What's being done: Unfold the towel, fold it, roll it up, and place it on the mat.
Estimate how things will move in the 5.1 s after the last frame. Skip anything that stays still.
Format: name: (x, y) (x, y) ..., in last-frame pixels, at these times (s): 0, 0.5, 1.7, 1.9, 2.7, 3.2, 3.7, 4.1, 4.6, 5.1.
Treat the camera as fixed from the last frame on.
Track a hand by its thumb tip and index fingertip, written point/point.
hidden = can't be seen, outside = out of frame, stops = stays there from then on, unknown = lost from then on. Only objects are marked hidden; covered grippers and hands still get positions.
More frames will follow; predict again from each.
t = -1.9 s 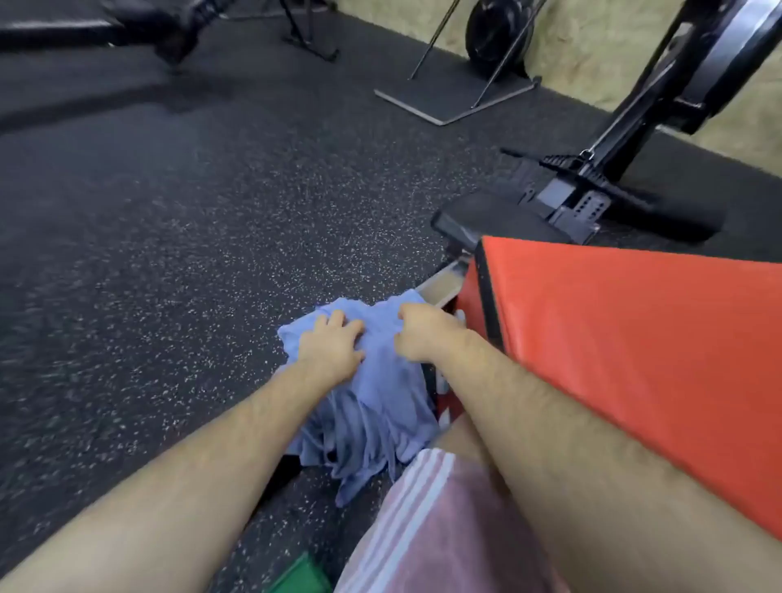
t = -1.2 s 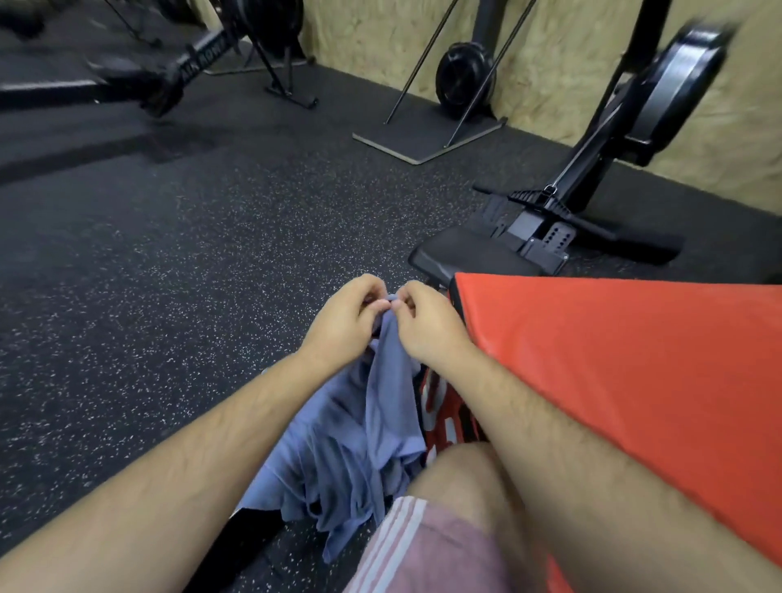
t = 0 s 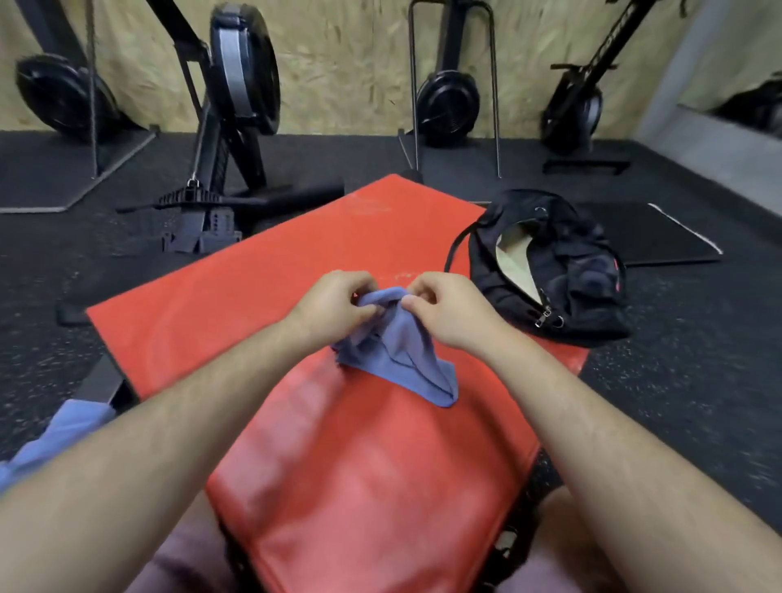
blue towel with Yoga Fitness logo: (397, 346) (364, 344) (376, 343) (365, 301) (308, 180) (347, 248) (312, 182) (330, 272) (345, 331) (344, 327)
left hand: (373, 312)/(370, 308) (344, 328)/(344, 309) (291, 303)/(283, 302) (257, 232)/(257, 221) (167, 6)/outside (175, 50)/(191, 59) (188, 55)/(193, 59) (240, 296)/(243, 288) (284, 377)/(280, 371) (339, 356)/(330, 326)
right hand: (406, 297)/(411, 305) (389, 305)/(401, 319) (442, 287)/(462, 314) (443, 221)/(453, 243) outside (505, 55)/(496, 51) (429, 77)/(420, 72) (432, 295)/(421, 283) (431, 365)/(431, 358) (364, 364)/(378, 332)

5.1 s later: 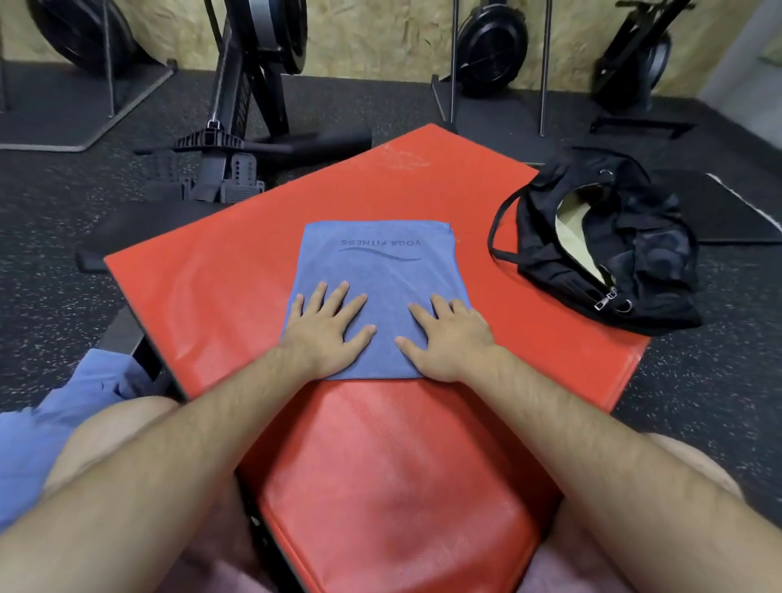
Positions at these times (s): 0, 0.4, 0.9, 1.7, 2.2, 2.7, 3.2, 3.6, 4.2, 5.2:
blue towel with Yoga Fitness logo: (379, 296) (382, 300) (382, 308) (378, 293) (381, 257) (393, 264) (390, 261) (382, 255) (362, 210) (377, 405)
left hand: (372, 327)/(362, 293) (356, 269)/(348, 249) (327, 227)/(324, 224) (320, 198)/(310, 202) (301, 145)/(283, 151) (285, 116)/(262, 122) (282, 124)/(254, 128) (265, 110)/(238, 117) (197, 8)/(148, 9) (275, 368)/(270, 375)
right hand: (399, 339)/(414, 303) (418, 273)/(424, 257) (428, 232)/(436, 227) (432, 202)/(440, 210) (466, 161)/(477, 167) (523, 176)/(566, 169) (510, 178)/(539, 175) (514, 138)/(524, 145) (546, 44)/(572, 40) (509, 395)/(507, 387)

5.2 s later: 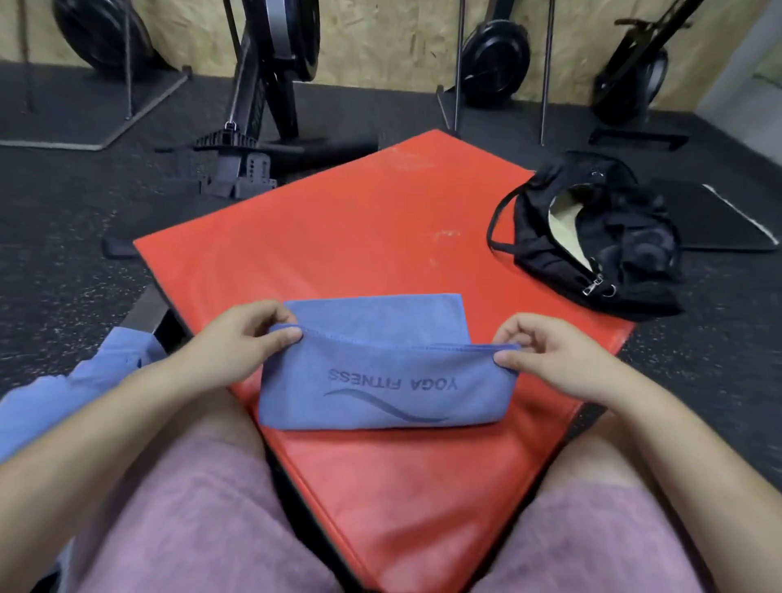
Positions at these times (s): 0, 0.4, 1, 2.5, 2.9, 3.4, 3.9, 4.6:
blue towel with Yoga Fitness logo: (385, 367) (379, 347) (376, 347) (381, 323) (388, 324) (391, 334) (397, 343) (394, 344)
left hand: (296, 333)/(291, 337) (291, 305)/(285, 312) (300, 296)/(290, 308) (329, 282)/(338, 270) (386, 288)/(397, 281) (384, 338)/(378, 315) (392, 435)/(395, 374) (373, 409)/(368, 394)
right hand: (503, 362)/(501, 354) (450, 299)/(451, 297) (445, 303)/(445, 302) (450, 283)/(446, 264) (401, 335)/(415, 319) (396, 339)/(395, 310) (432, 426)/(421, 377) (449, 413)/(423, 396)

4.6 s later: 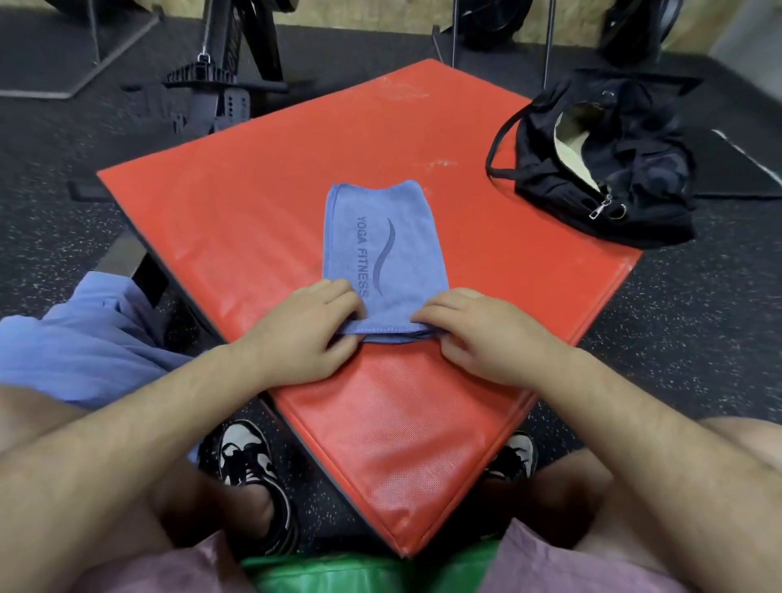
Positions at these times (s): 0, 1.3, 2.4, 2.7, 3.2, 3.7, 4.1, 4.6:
blue towel with Yoga Fitness logo: (385, 264) (388, 269) (391, 279) (396, 283) (400, 297) (415, 252) (332, 157) (208, 134)
left hand: (363, 333)/(357, 319) (341, 293)/(344, 293) (352, 285)/(342, 289) (349, 270)/(359, 260) (367, 275)/(368, 268) (406, 278)/(406, 232) (319, 133)/(333, 141) (191, 110)/(219, 124)
right hand: (445, 336)/(417, 321) (440, 301)/(430, 295) (431, 298)/(428, 278) (437, 281)/(428, 272) (430, 285)/(429, 286) (420, 264)/(439, 206) (337, 155)/(351, 130) (198, 138)/(199, 99)

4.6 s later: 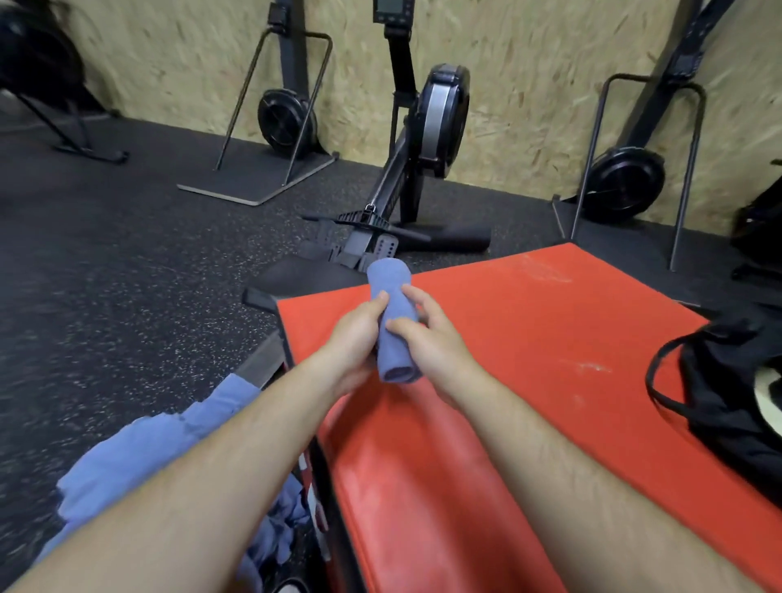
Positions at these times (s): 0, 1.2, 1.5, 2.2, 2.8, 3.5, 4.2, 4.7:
blue towel with Yoga Fitness logo: (393, 320) (362, 330) stops
plain blue towel: hidden (133, 509) (108, 515) (167, 397) (611, 521) (607, 556) (631, 528) (733, 333)
left hand: (385, 297)/(401, 308) (116, 428)/(121, 432) (115, 513)/(118, 498) (184, 308)/(180, 326) (594, 442)/(557, 428) (560, 437)/(541, 451) (549, 357)/(540, 370) (585, 61)/(578, 86)
right hand: (386, 325)/(395, 290) (142, 436)/(152, 414) (129, 515)/(142, 480) (221, 306)/(212, 262) (691, 404)/(717, 429) (677, 522)/(704, 528) outside outside

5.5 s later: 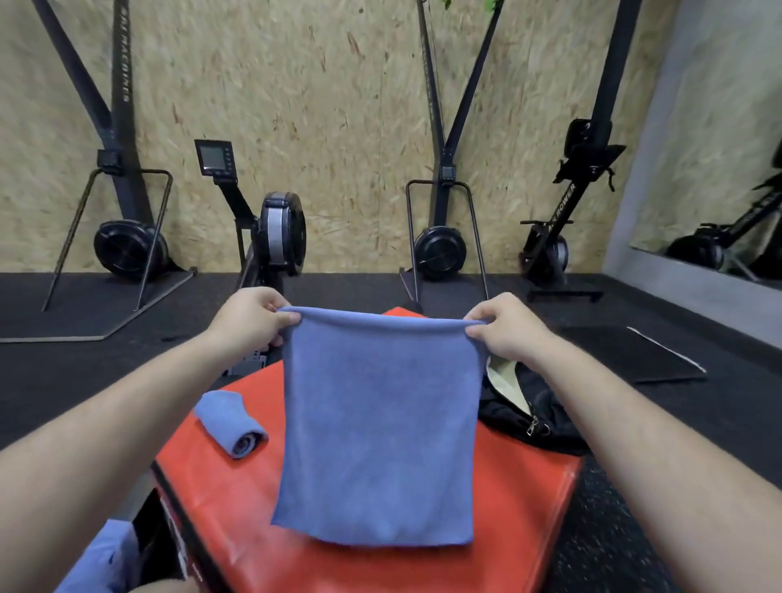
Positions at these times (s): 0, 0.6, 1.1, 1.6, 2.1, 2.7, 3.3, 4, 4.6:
plain blue towel: (380, 425) (378, 414) (374, 475) (378, 512) (379, 522) (378, 518) (377, 506) (378, 414) (380, 473)
left hand: (294, 317)/(287, 321) (297, 438)/(299, 430) (319, 527)/(313, 524) (318, 499)/(319, 500) (328, 447)/(325, 438) (322, 430)/(318, 432) (322, 425)/(316, 425) (307, 337)/(300, 342) (290, 481)/(293, 480)
right hand: (473, 333)/(466, 336) (457, 428)/(450, 424) (420, 529)/(426, 520) (426, 497)/(425, 488) (427, 448)/(430, 438) (435, 436)/(433, 428) (428, 419)/(431, 421) (457, 341)/(452, 335) (474, 478)/(470, 477)

